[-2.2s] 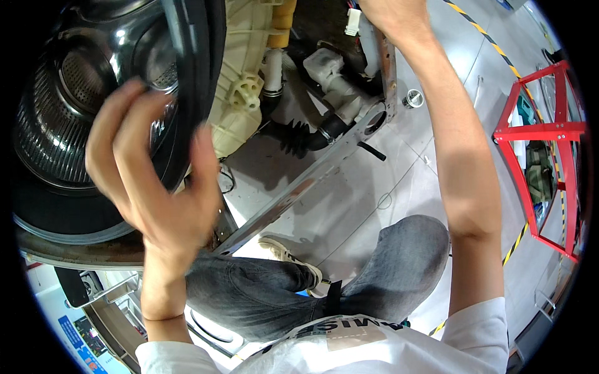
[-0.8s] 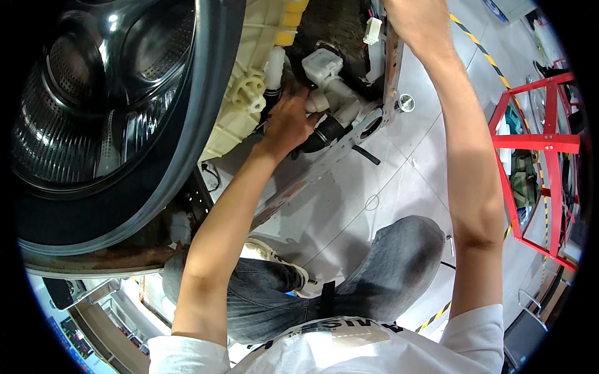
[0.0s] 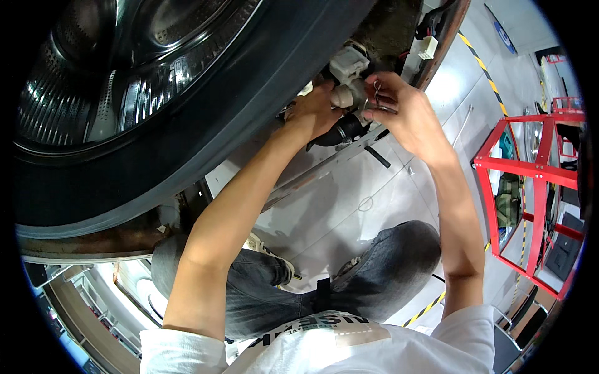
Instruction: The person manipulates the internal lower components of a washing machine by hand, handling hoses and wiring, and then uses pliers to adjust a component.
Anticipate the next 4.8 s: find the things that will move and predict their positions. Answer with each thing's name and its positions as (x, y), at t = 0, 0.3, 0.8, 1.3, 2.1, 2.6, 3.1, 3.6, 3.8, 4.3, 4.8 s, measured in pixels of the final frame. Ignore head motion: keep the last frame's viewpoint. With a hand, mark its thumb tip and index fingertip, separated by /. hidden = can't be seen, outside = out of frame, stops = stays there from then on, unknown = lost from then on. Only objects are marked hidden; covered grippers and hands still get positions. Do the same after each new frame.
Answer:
wire spring hose clamp: (376, 95) (354, 88) hidden hidden hidden hidden hidden hidden hidden hidden (351, 91)
left hand: (343, 112)/(331, 90) (343, 112)/(331, 81) (351, 115)/(340, 85) (366, 108)/(353, 83) (364, 108)/(344, 74) (362, 107)/(349, 82) (355, 107)/(342, 79) (361, 107)/(348, 74) (358, 102)/(344, 82) (347, 107)/(322, 82) (321, 97)/(302, 98)
right hand: (370, 114)/(370, 79) (358, 102)/(358, 72) (357, 95)/(360, 78) (358, 98)/(345, 72) (368, 78)/(352, 64) (360, 81)/(360, 73) (362, 74)/(361, 66) (345, 88)/(344, 69) (347, 92)/(348, 79) (376, 131)/(375, 120) (464, 161)/(465, 158)

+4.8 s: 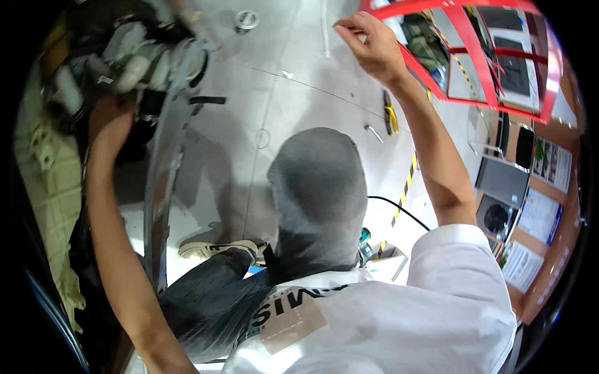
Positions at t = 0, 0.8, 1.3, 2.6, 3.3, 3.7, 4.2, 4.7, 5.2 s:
yellow and black pliers: (389, 114) (389, 114) (391, 108) (126, 170) (111, 204) (101, 218) (93, 234) (95, 238) (94, 241)
left hand: (132, 89)/(124, 103) (156, 105)/(145, 114) (161, 92)/(153, 101) (169, 81)/(168, 88) (172, 78)/(162, 101) (173, 76)/(163, 97) (173, 75)/(158, 105) (176, 75)/(163, 103) (178, 77)/(164, 96)
right hand: (340, 30)/(341, 26) (386, 131)/(389, 118) (388, 124)/(398, 124) (274, 116)/(270, 95) (251, 128)/(253, 108) (238, 114)/(264, 122) (224, 122)/(250, 138) (228, 134)/(244, 140) (227, 139)/(242, 141)

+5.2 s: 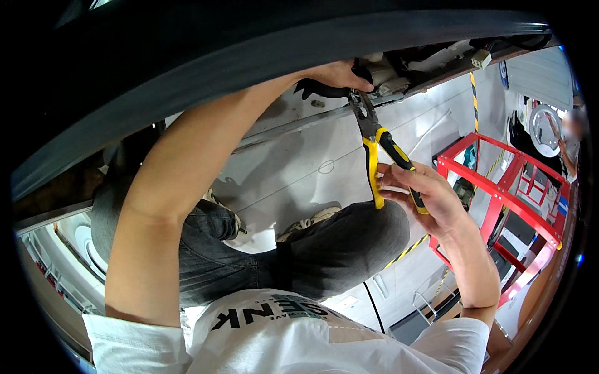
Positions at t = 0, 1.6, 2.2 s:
yellow and black pliers: (376, 140) (391, 142) (457, 146)
left hand: (373, 91)/(338, 78) (380, 86)/(335, 84) (359, 89)/(328, 80)
right hand: (395, 168)/(382, 171) (406, 176)/(388, 163) (452, 177)/(458, 143)

